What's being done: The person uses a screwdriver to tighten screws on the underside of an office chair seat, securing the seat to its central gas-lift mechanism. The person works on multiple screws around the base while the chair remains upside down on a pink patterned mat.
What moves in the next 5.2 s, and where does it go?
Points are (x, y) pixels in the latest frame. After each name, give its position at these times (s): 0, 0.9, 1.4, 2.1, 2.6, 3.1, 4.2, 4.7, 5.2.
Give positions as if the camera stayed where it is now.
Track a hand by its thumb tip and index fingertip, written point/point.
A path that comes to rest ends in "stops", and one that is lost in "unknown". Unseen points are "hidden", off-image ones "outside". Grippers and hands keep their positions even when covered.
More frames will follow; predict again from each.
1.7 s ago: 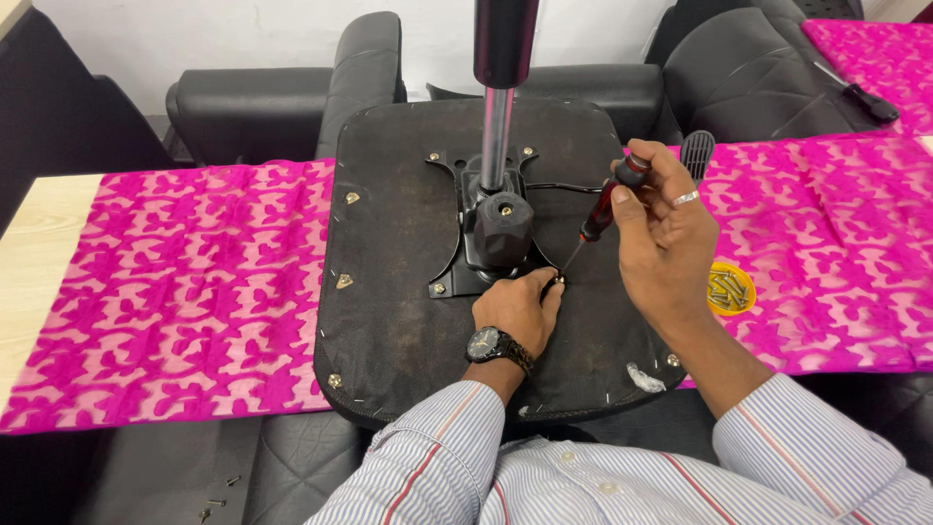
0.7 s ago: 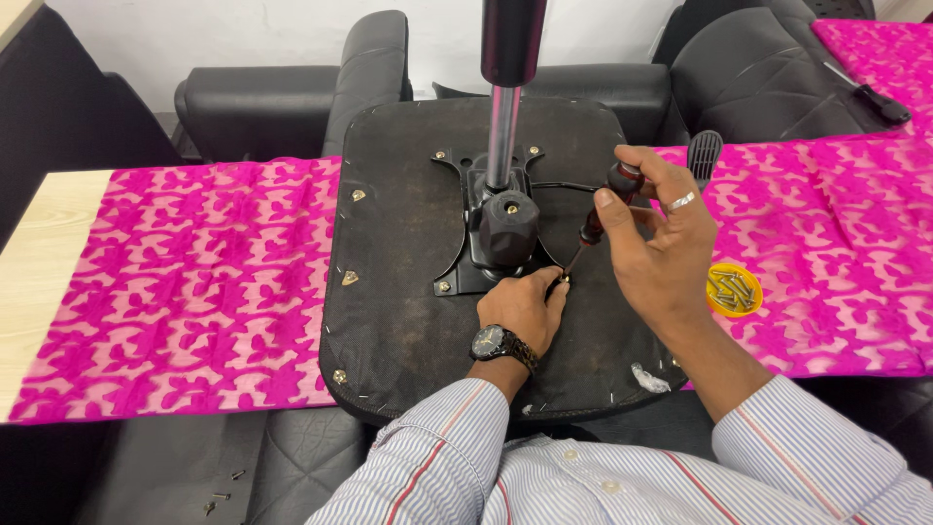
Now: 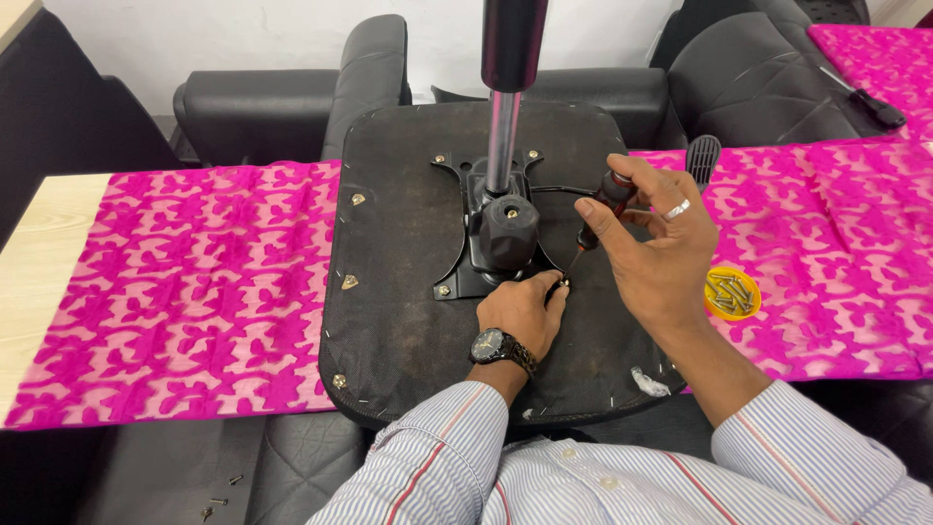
red and black screwdriver: (598, 219) (607, 213) (612, 214) (618, 220) (620, 220) (615, 214) (604, 214) (594, 214) (590, 212)
right hand: (585, 206)/(610, 161) (604, 194)/(623, 154) (603, 200)/(633, 155) (629, 195)/(650, 149) (633, 199)/(654, 152) (622, 191)/(650, 146) (600, 192)/(617, 151) (584, 196)/(600, 151) (595, 196)/(599, 147)

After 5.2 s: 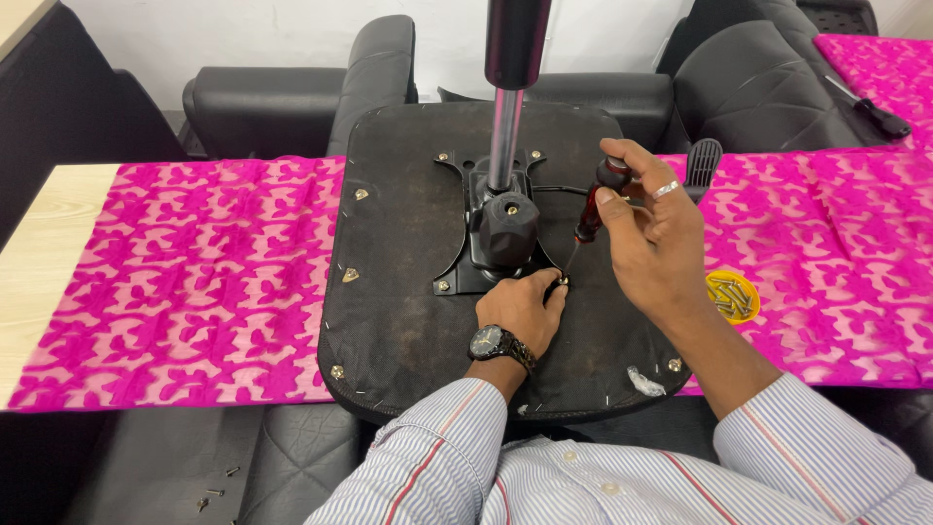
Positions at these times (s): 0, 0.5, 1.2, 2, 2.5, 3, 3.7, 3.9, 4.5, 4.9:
right hand: (601, 194)/(605, 146) (601, 195)/(607, 143) (610, 190)/(616, 143) (604, 190)/(622, 147) (603, 190)/(624, 146) (595, 198)/(616, 157) (604, 192)/(625, 143) (605, 195)/(623, 150) stops

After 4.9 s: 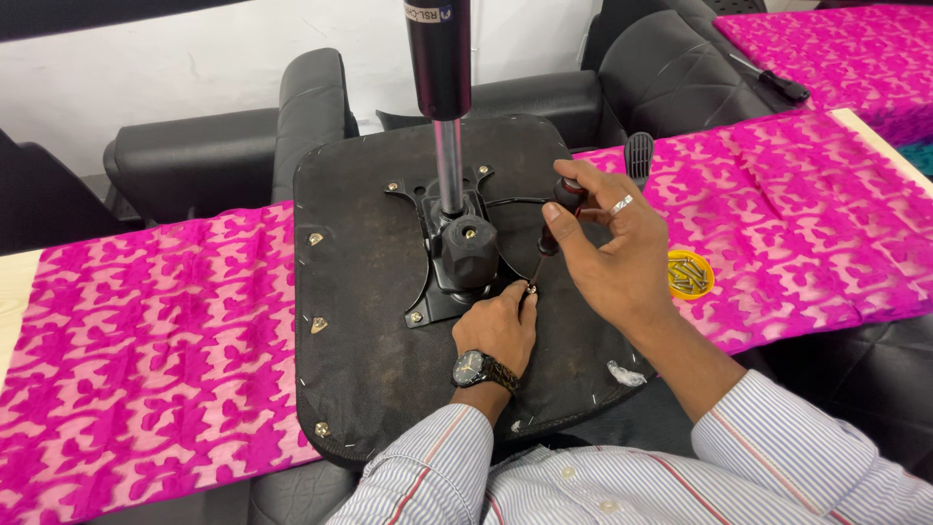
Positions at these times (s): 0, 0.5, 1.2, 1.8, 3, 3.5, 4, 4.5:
right hand: (550, 209)/(562, 164) (556, 210)/(558, 160) (549, 223)/(560, 175) (540, 215)/(556, 168) (545, 204)/(561, 162) (549, 206)/(561, 160) (543, 210)/(555, 163) (527, 215)/(533, 171)

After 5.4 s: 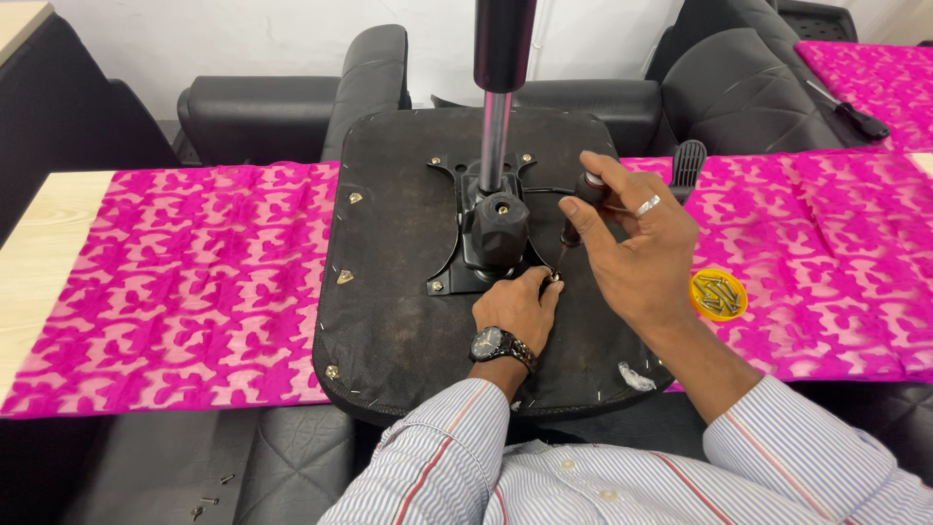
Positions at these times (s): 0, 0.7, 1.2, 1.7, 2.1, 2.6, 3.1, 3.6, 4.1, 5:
red and black screwdriver: (577, 219) (576, 217) (586, 215) (582, 212) (645, 190) (626, 285) (622, 297) (732, 318) (766, 325) (625, 289)
small brass screw: (555, 277) (556, 278) (555, 279) (556, 279) (557, 269) (562, 271) (564, 282) (682, 279) hidden hidden
left hand: (560, 283)/(545, 276) (560, 286)/(545, 278) (561, 285)/(545, 277) (560, 286)/(547, 280) (560, 274)/(550, 272) (560, 279)/(554, 271) (565, 291)/(563, 282) (597, 305)/(596, 291) (596, 303)/(595, 291) (528, 299)/(524, 297)
right hand: (570, 205)/(584, 155) (571, 199)/(581, 151) (575, 196)/(597, 148) (575, 195)/(594, 144) (671, 162)/(700, 116) (567, 267)/(591, 270) (567, 281)/(582, 294) (689, 281)/(698, 296) (736, 285)/(745, 297) (623, 272)/(649, 238)

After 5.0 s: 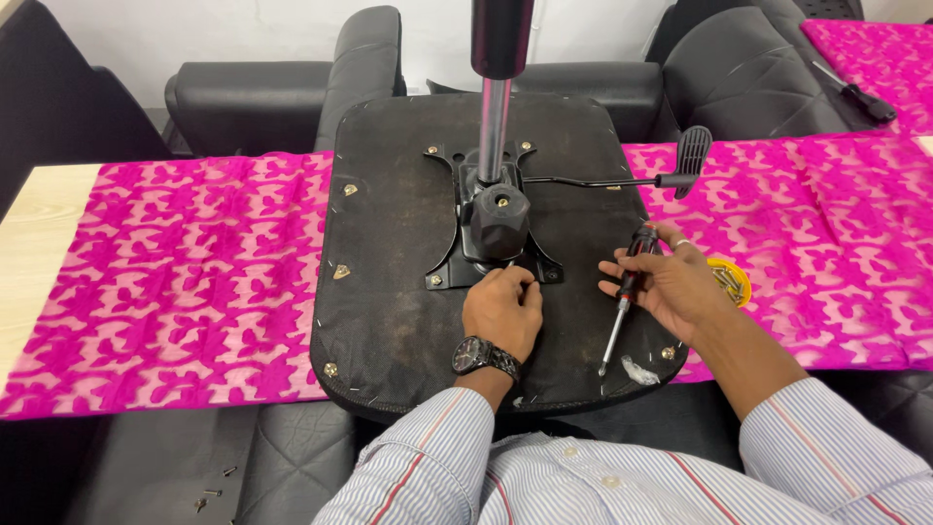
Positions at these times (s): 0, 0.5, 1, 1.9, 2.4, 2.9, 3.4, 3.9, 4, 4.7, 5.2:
red and black screwdriver: (631, 276) (585, 252) (523, 241) (493, 153) (454, 105) (466, 55) (463, 70) (460, 70) (461, 63) (451, 68) (467, 58)
left hand: (533, 286)/(530, 285) (516, 310)/(510, 301) (470, 277)/(478, 318) (479, 192)/(459, 144) (460, 158)/(447, 152) (449, 145)/(437, 125) (462, 196)/(444, 153) (460, 200)/(448, 158) (460, 199)/(446, 159) (458, 200)/(439, 157) (468, 124)/(456, 100)
right hand: (629, 259)/(655, 224) (570, 235)/(616, 195) (521, 225)/(559, 178) (483, 150)/(514, 95) (521, 81)/(525, 80) (466, 65)/(470, 21) (457, 71)/(468, 27) (454, 70)/(465, 28) (457, 67)/(467, 24) (446, 68)/(457, 27) (462, 60)/(478, 6)

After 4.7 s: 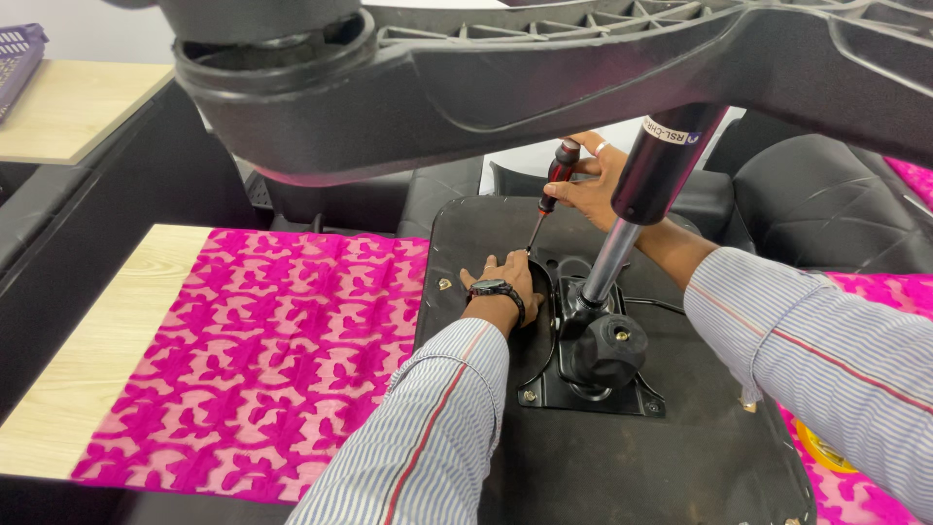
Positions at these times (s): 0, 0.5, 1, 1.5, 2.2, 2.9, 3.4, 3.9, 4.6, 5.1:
red and black screwdriver: (554, 184) (570, 175) (584, 182) (599, 189) (581, 184) (554, 190) (551, 187) (557, 187) stops
black star-shaped chair base: (725, 52) (725, 52) (722, 43) (729, 36) (756, 42) stops
left hand: (535, 303)/(517, 254) (569, 244)/(554, 213) (693, 87)/(641, 82) (652, 81)/(620, 74) (566, 250)/(537, 203) (548, 308)/(535, 259) (551, 310)/(537, 258) stops
right hand: (552, 186)/(564, 145) (568, 179)/(588, 129) (590, 183)/(602, 153) (585, 191)/(606, 135) (578, 186)/(596, 145) (553, 178)/(563, 150) (553, 177)/(553, 142) (556, 179)/(557, 145) (564, 175)/(562, 138) (565, 174)/(561, 141)

